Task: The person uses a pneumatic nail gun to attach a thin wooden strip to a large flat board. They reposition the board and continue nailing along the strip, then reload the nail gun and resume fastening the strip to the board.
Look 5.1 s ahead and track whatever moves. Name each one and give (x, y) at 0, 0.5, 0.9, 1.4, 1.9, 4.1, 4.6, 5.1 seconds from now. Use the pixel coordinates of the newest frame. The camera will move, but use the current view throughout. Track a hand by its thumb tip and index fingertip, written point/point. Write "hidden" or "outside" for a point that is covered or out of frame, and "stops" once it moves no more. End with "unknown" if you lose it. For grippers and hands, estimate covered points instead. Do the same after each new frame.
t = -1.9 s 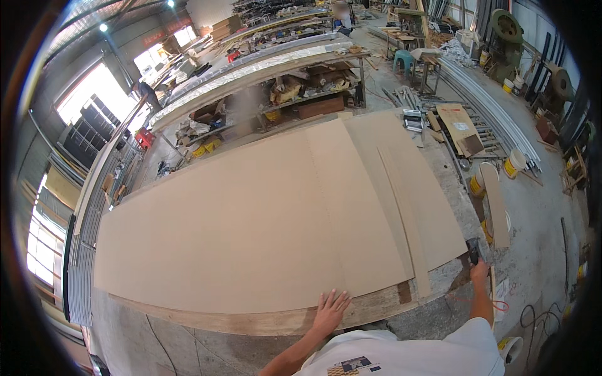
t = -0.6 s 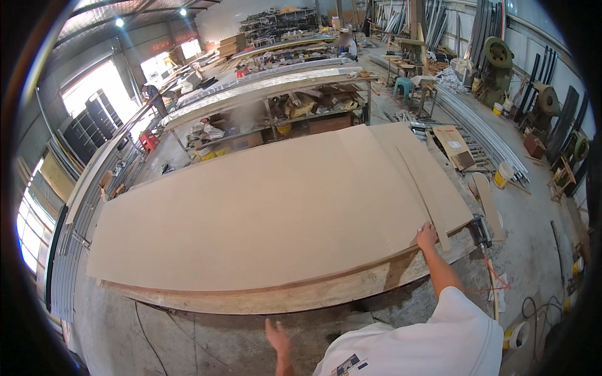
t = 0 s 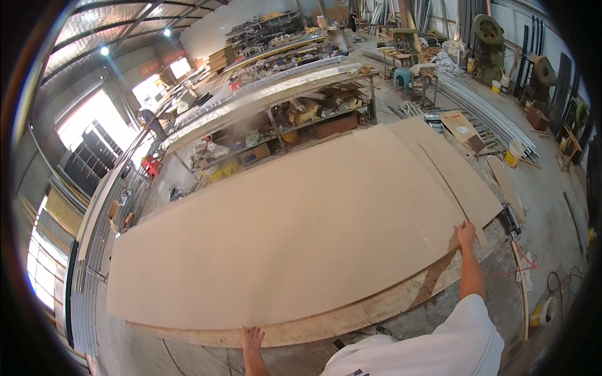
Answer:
large thin beige board: (282, 230) (286, 227) (285, 239) (272, 249) (261, 254) (217, 177) (250, 191) (272, 244)
left hand: (238, 324)/(249, 327) (243, 322)/(249, 322) (233, 336)/(240, 336) (198, 327)/(208, 326) (184, 324)/(188, 322) unknown
right hand: (457, 227)/(464, 222) (462, 227)/(469, 220) (460, 248)/(467, 241) (372, 319)/(368, 318) (308, 329)/(311, 325) (111, 62)/(144, 35) (209, 94)/(227, 94) (266, 162)/(271, 153)

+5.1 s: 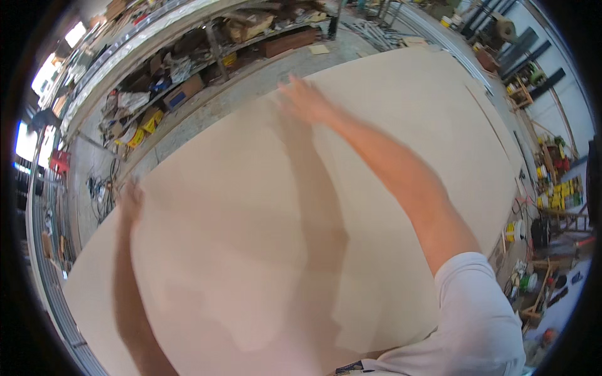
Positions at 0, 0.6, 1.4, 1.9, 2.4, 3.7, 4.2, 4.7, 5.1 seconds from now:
large thin beige board: (277, 230) (381, 305) (399, 244) (323, 205) (322, 204) (390, 221) (360, 213) (358, 212) (374, 204)
left hand: (141, 189)/(135, 177) (271, 318)/(242, 305) (366, 327)/(344, 329) (346, 322)/(327, 330) (319, 285)/(296, 287) (212, 281)/(190, 272) (154, 185)/(149, 186) (149, 191)/(145, 199) (158, 193)/(150, 189)
right hand: (278, 105)/(279, 85) (434, 285)/(442, 271) (421, 215)/(425, 195) (296, 103)/(288, 86) (278, 89)/(283, 93) (464, 258)/(470, 257) (470, 255)/(473, 254) (475, 252)/(476, 250) (473, 248)/(476, 251)

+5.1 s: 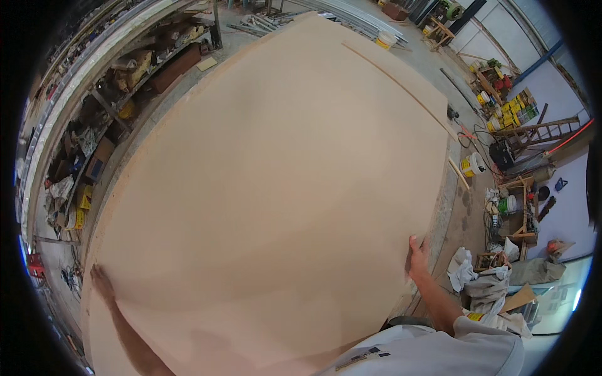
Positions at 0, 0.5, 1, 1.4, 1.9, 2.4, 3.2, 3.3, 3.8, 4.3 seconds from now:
large thin beige board: (245, 235) (285, 208) (303, 203) (299, 191) (294, 201) (294, 184) (311, 189) (308, 180) stops
left hand: (98, 266)/(93, 263) (159, 149)/(144, 152) (217, 87)/(194, 85) (238, 53)/(221, 62) (226, 64)/(215, 58) (334, 103)/(316, 87) (363, 116)/(342, 101) (361, 117)/(341, 102) (373, 134)/(357, 118) (377, 132)/(361, 117)
right hand: (413, 234)/(422, 231) (407, 237)/(414, 230) (437, 154)/(439, 156) (436, 155)/(439, 154) (431, 164)/(436, 164) (434, 163)/(436, 166) (433, 166)/(434, 161) (441, 161)/(440, 156) (424, 127)/(424, 112) (446, 112)/(450, 104)

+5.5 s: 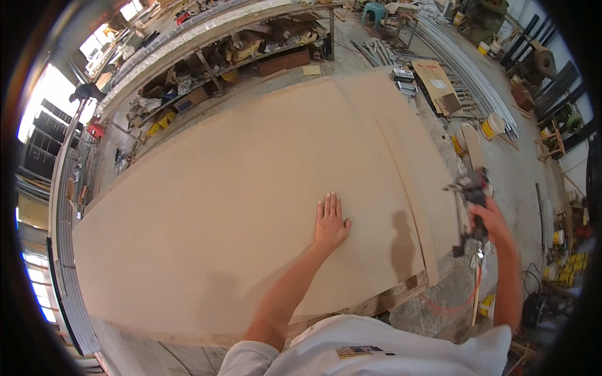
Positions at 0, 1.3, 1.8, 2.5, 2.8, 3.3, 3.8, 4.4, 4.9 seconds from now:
black and red pneumatic nail gun: (472, 202) (297, 104) (310, 103) (364, 100) (360, 98) (310, 91) (296, 95) (296, 95) (301, 94)
left hand: (348, 218)/(335, 197) (290, 137)/(289, 129) (286, 99)/(283, 99) (288, 99)/(286, 100) (293, 106)/(290, 98) (305, 119)/(295, 106) (312, 120)/(303, 105) (313, 115)/(306, 104) (319, 117)/(310, 104)
right hand: (470, 205)/(471, 204) (302, 106)/(306, 107) (309, 108)/(312, 110) (369, 92)/(369, 96) (365, 91)/(367, 95) (310, 88)/(315, 91) (297, 90)/(300, 92) (294, 89)/(300, 93) (301, 86)/(303, 91)

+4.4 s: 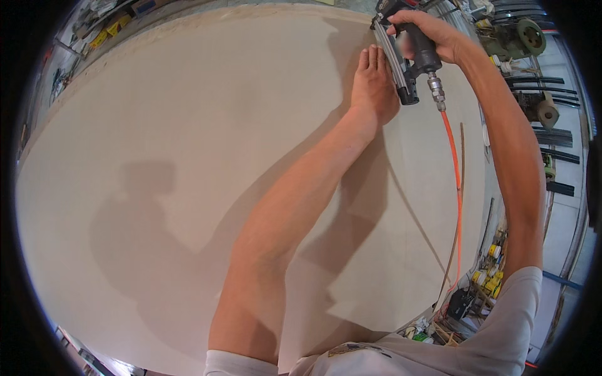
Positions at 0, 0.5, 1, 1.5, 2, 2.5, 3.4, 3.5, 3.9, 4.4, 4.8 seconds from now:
black and red pneumatic nail gun: (404, 42) (407, 42) (405, 39) (407, 41) (405, 40) (405, 41) (411, 102) (410, 108) (401, 118) (398, 117) (428, 170)
left hand: (388, 79)/(381, 54) (392, 86)/(384, 56) (393, 83)/(383, 52) (392, 84)/(384, 54) (391, 82)/(383, 54) (389, 83)/(381, 54) (370, 182)/(368, 150) (377, 187)/(373, 157) (379, 195)/(377, 164) (379, 195)/(377, 166) (373, 219)/(377, 194)
right hand: (392, 24)/(391, 34) (400, 26)/(392, 32) (400, 25)/(390, 29) (401, 26)/(392, 29) (398, 25)/(391, 29) (398, 26)/(390, 30) (413, 106)/(401, 100) (409, 112)/(397, 107) (399, 122)/(389, 118) (394, 121)/(386, 120) (422, 183)/(413, 169)

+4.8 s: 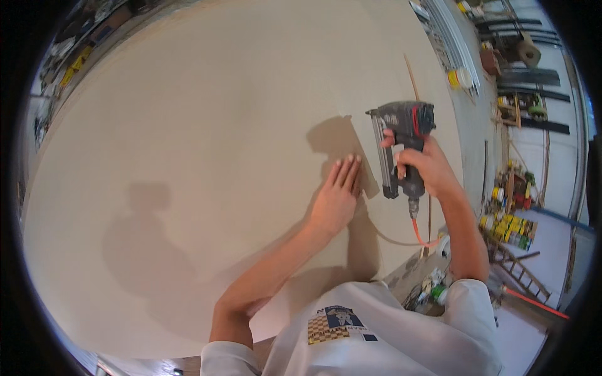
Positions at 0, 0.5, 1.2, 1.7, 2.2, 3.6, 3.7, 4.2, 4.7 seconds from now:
black and red pneumatic nail gun: (402, 139) (388, 200) (392, 198) (417, 249) (383, 292) (382, 304) (385, 304) (401, 295) (484, 227)
left hand: (358, 194)/(357, 168) (369, 247)/(368, 226) (369, 246)/(370, 225) (366, 222)/(374, 201) (390, 190)/(402, 159) (391, 178)/(400, 156) (390, 175)/(401, 152) (387, 198)/(393, 170) (448, 208)/(454, 192)
right hand: (397, 155)/(386, 140) (383, 219)/(381, 214) (387, 216)/(380, 210) (408, 266)/(405, 251) (382, 302)/(385, 288) (388, 318)/(387, 301) (390, 317)/(389, 300) (400, 307)/(403, 295) (485, 226)/(481, 220)

